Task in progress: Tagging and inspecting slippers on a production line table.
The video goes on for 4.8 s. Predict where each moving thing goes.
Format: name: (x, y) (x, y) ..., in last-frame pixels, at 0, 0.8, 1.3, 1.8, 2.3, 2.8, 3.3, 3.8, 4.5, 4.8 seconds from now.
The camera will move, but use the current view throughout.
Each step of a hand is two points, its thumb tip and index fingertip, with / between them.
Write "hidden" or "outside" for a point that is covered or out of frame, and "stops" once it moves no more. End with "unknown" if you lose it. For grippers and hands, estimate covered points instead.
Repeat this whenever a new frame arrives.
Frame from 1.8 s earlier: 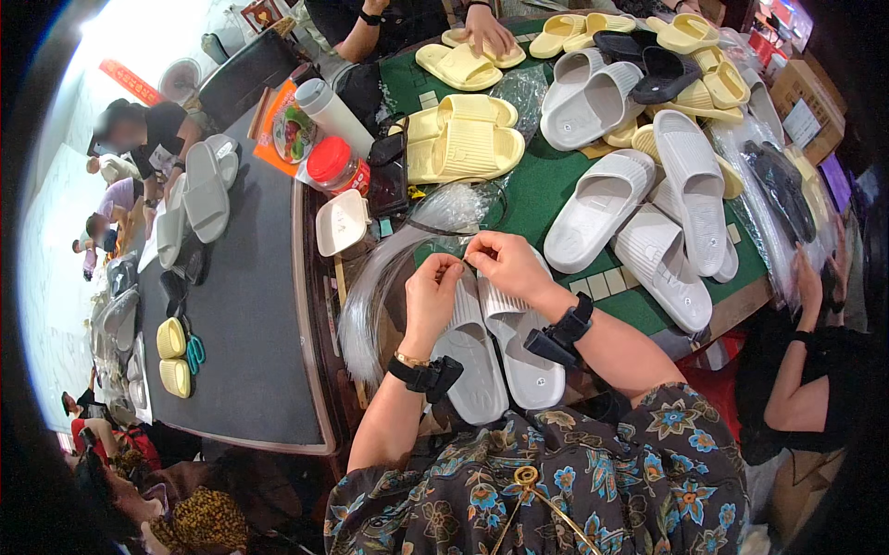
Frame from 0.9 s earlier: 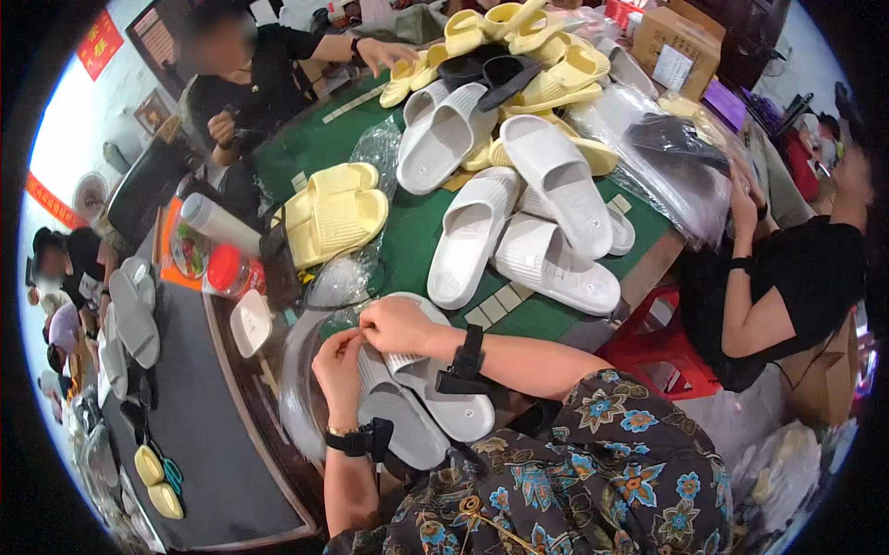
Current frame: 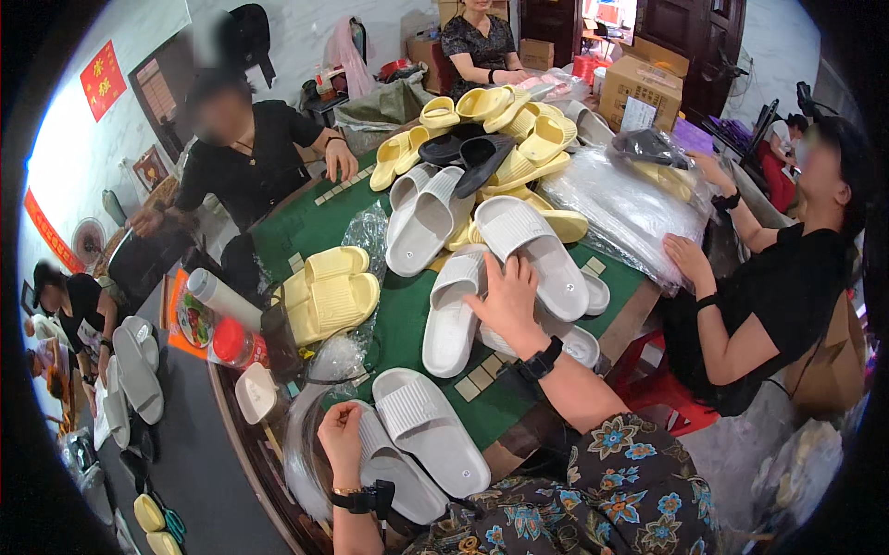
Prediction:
light gray ribbed slipper: (454, 308) (535, 207) (594, 211) (594, 211) (594, 211) (594, 211) hidden hidden hidden hidden
light gray ribbed slipper: (545, 336) (545, 336) (522, 326) (531, 326) stops
right hand: (472, 295)/(490, 254) (553, 185)/(563, 161) (527, 349)/(540, 305) (496, 331)/(491, 316) (356, 403)/(356, 398) (355, 403)/(359, 399) (358, 398)/(360, 396) stops

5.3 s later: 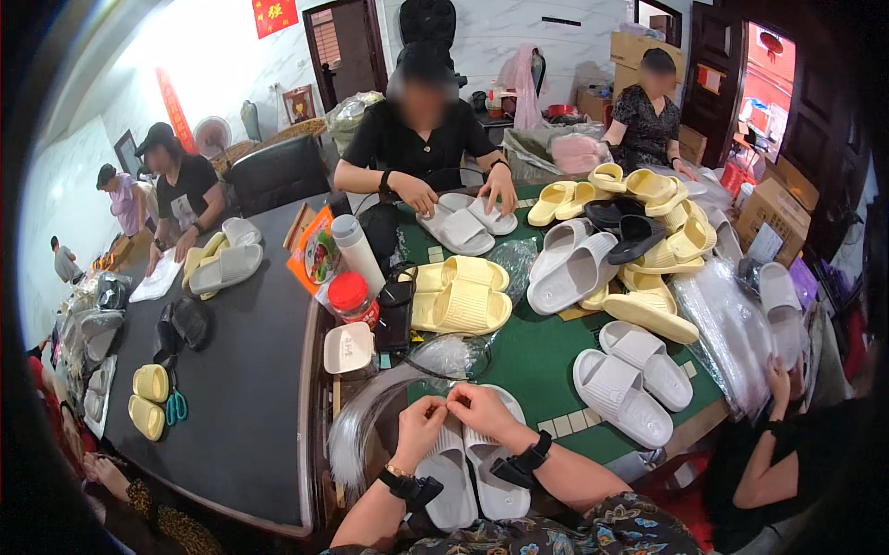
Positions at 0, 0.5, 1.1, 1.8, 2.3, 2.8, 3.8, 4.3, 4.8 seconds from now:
light gray ribbed slipper: (447, 475) (447, 475) (447, 475) (447, 475) (447, 475) (591, 382) (485, 444) (462, 448) (450, 460)
light gray ribbed slipper: (497, 458) (497, 458) (497, 458) (497, 458) (502, 461) (640, 335) (573, 399) (526, 456) (515, 465)
left hand: (444, 408)/(444, 405) (444, 410)/(444, 407) (447, 403)/(446, 402) (443, 401)/(445, 400) (419, 411)/(419, 405) (404, 438)/(405, 432) (422, 448)/(433, 433) (452, 469)/(422, 431) (421, 441)/(414, 430)
right hand: (451, 405)/(452, 401) (451, 405)/(452, 403) (457, 397)/(458, 395) (451, 401)/(453, 394) (473, 427)/(484, 411) (676, 270)/(680, 264) (600, 313)/(598, 296) (498, 406)/(499, 404) (481, 410)/(480, 405)

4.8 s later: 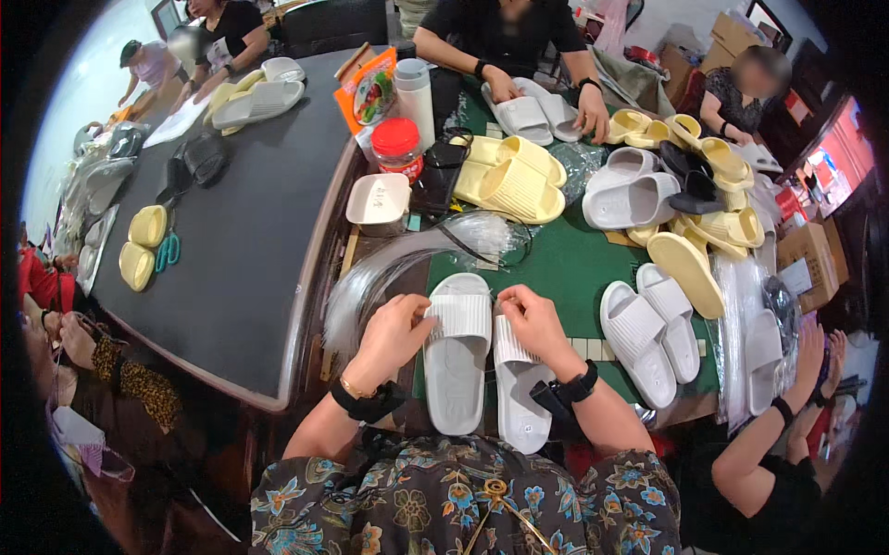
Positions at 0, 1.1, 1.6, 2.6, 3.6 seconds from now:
left hand: (433, 323)/(427, 308) (432, 224)/(428, 226) (444, 215)/(441, 214) (476, 312)/(478, 308) (437, 430)/(451, 423)
right hand: (504, 305)/(503, 300) (500, 308)/(496, 305) (518, 297)/(515, 284) (577, 331)/(588, 300) (506, 456)/(512, 452)

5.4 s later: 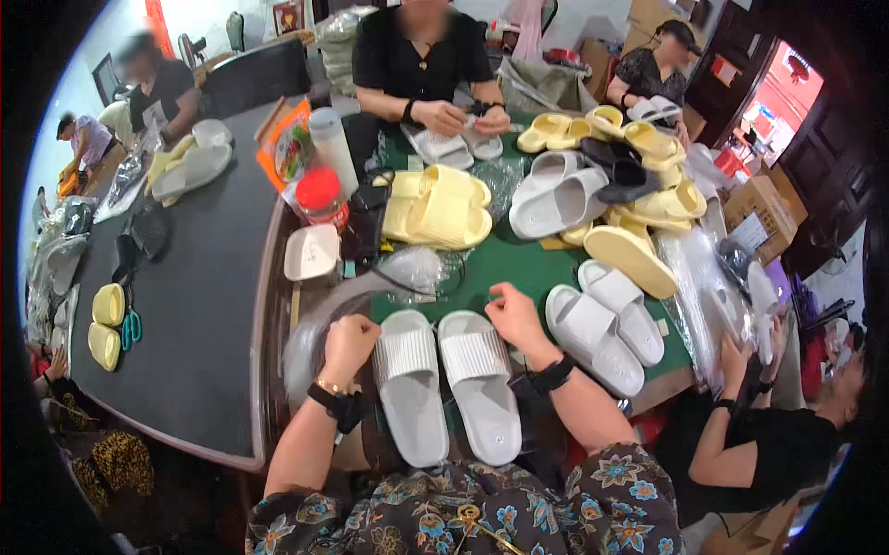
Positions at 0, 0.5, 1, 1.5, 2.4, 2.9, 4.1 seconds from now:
left hand: (377, 327)/(372, 328) (419, 308)/(419, 308) (423, 317)/(424, 312) (424, 317)/(423, 313) (430, 311)/(430, 309) stops
right hand: (491, 305)/(494, 292) (435, 295)/(430, 289) (435, 307)/(429, 301) (436, 305)/(430, 302) (441, 302)/(439, 303) (443, 296)/(440, 302) (444, 300)/(447, 307)

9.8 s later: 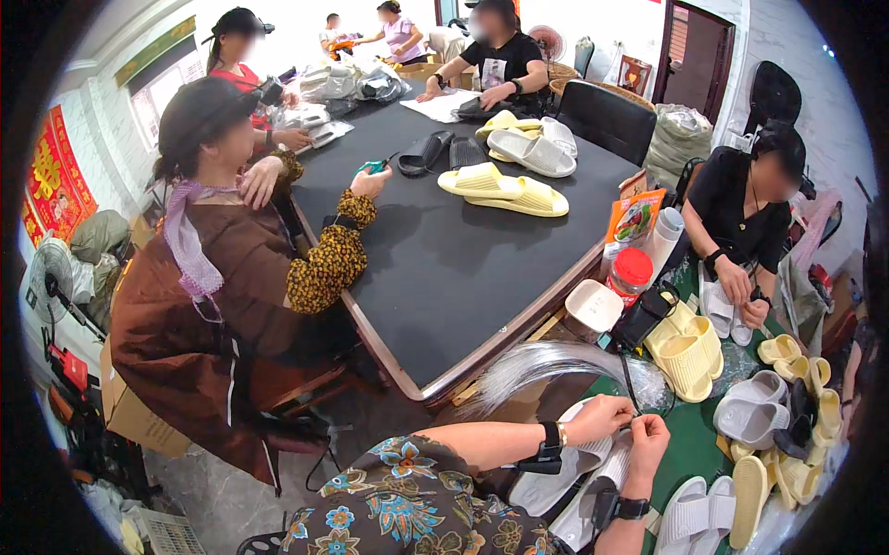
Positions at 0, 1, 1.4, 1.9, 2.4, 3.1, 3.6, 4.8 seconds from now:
left hand: (629, 415)/(627, 414) (626, 418)/(624, 416) (626, 418)/(623, 416) (628, 420)/(626, 417) (452, 352)/(454, 304) (483, 371)/(500, 328) outside outside
right hand: (637, 419)/(637, 424) (634, 420)/(634, 425) (631, 419)/(630, 424) (634, 420)/(632, 425) (640, 415)/(638, 420) (617, 409)/(615, 413) (616, 401)/(615, 403) (625, 413)/(623, 416)

